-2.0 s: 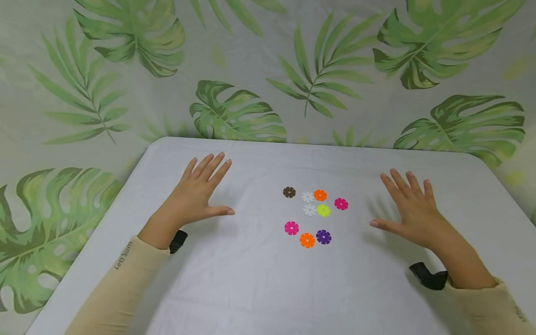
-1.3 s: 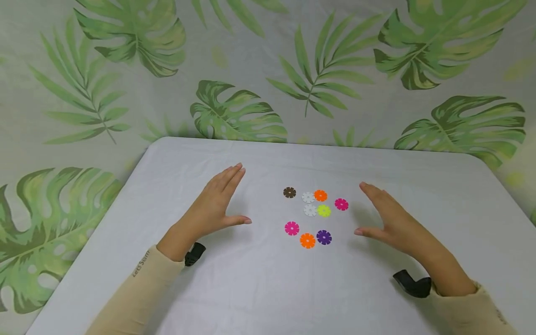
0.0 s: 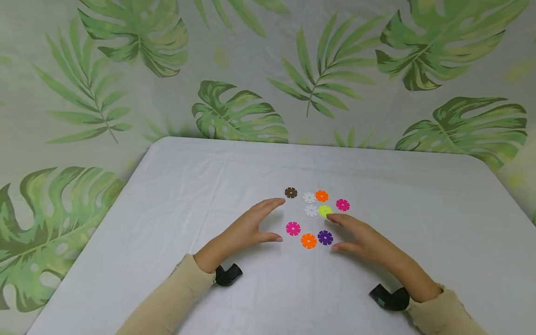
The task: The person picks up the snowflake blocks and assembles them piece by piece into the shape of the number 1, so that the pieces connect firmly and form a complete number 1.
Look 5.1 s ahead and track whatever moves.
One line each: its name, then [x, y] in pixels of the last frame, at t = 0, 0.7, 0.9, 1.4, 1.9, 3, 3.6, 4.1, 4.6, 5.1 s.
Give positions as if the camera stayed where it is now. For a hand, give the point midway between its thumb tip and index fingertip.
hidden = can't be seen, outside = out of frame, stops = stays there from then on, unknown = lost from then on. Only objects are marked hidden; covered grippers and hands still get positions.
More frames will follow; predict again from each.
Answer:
pink snowflake block: [293, 228] [293, 228] [293, 228] [294, 228] [294, 225] [292, 206] [292, 188] [294, 188] [296, 191] [299, 194]
purple snowflake block: [325, 237] [325, 237] [325, 237] [325, 237] [326, 236] [331, 209] [323, 187] [317, 188] [312, 192] [313, 194]
left hand: [287, 219] [291, 225] [294, 225] [298, 227] [299, 224] [296, 205] [294, 187] [299, 187] [300, 190] [302, 195]
right hand: [332, 233] [325, 237] [326, 237] [326, 236] [328, 237] [333, 210] [327, 189] [321, 189] [316, 193] [318, 194]

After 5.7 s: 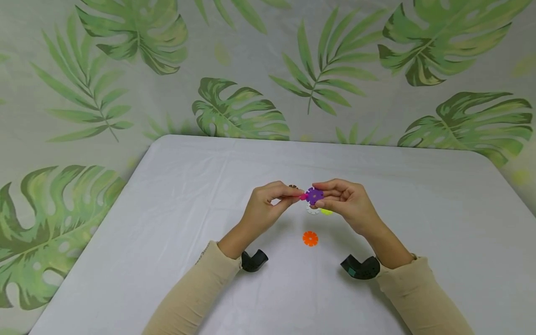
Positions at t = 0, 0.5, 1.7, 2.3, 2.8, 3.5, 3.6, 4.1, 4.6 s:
pink snowflake block: [301, 196] [301, 197] [297, 198] [291, 199] stops
purple snowflake block: [314, 196] [312, 197] [309, 196] [304, 197] [301, 195] stops
right hand: [318, 196] [316, 196] [318, 193] [319, 191] [329, 188] [334, 198] [333, 199] [331, 204] [328, 206]

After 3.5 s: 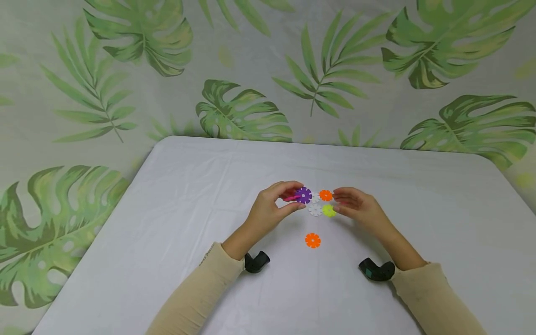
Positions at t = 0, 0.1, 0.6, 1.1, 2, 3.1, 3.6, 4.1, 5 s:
neon yellow snowflake block: [329, 210] [329, 210] [329, 210] [329, 211] [330, 207] [332, 185] [325, 185] [321, 190] [317, 194]
right hand: [337, 200] [336, 201] [334, 206] [331, 208] [332, 204] [335, 183] [328, 183] [326, 188] [322, 194]

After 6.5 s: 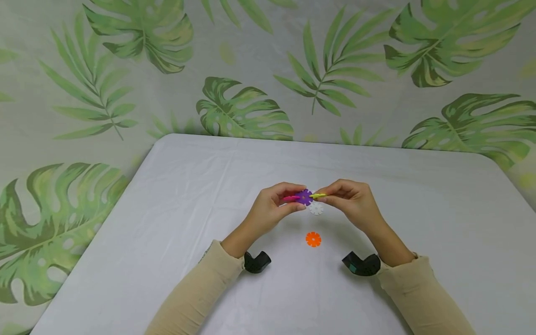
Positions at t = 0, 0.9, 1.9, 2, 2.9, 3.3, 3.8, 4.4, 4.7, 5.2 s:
pink snowflake block: [291, 199] [290, 199] [288, 196] [288, 196] [284, 204] [282, 201] stops
purple snowflake block: [305, 197] [304, 198] [301, 197] [301, 197] [295, 203] [293, 199] stops
neon yellow snowflake block: [317, 195] [315, 196] [314, 196] [314, 196] [307, 202] [305, 197] stops
right hand: [324, 198] [323, 200] [323, 196] [322, 196] [316, 200] [321, 194] [329, 204] [319, 223] [317, 228] [314, 234]

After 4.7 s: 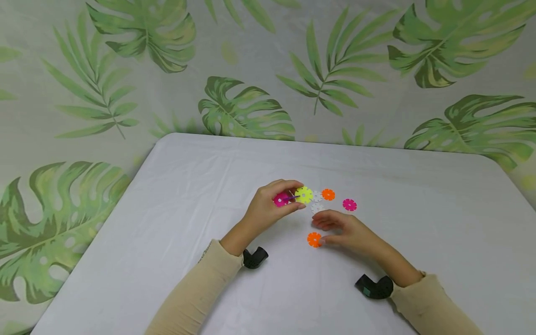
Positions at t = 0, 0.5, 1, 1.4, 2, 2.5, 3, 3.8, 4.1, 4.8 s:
orange snowflake block: [314, 239] [314, 239] [316, 238] [318, 233] [323, 217] [324, 200] [320, 194] [319, 194] [319, 196] [317, 198]
right hand: [318, 229] [316, 234] [318, 238] [319, 233] [326, 218] [327, 202] [323, 198] [324, 197] [325, 198] [323, 201]

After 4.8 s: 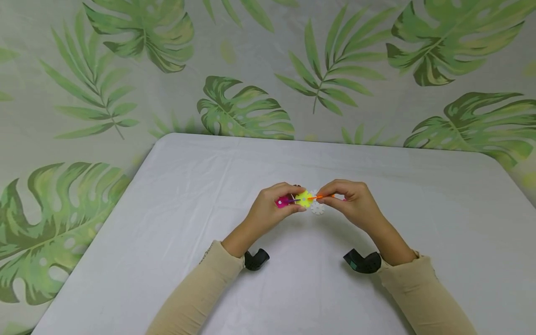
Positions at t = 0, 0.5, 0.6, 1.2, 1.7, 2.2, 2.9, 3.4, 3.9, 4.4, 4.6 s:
purple snowflake block: [291, 200] [292, 198] [292, 198] [292, 198] [288, 201] [285, 204] [282, 202] [279, 198] stops
neon yellow snowflake block: [304, 199] [304, 197] [304, 196] [305, 196] [300, 200] [297, 204] [293, 202] [290, 197] stops
orange snowflake block: [316, 197] [316, 195] [316, 195] [318, 195] [314, 198] [310, 201] [306, 199] [301, 194] stops

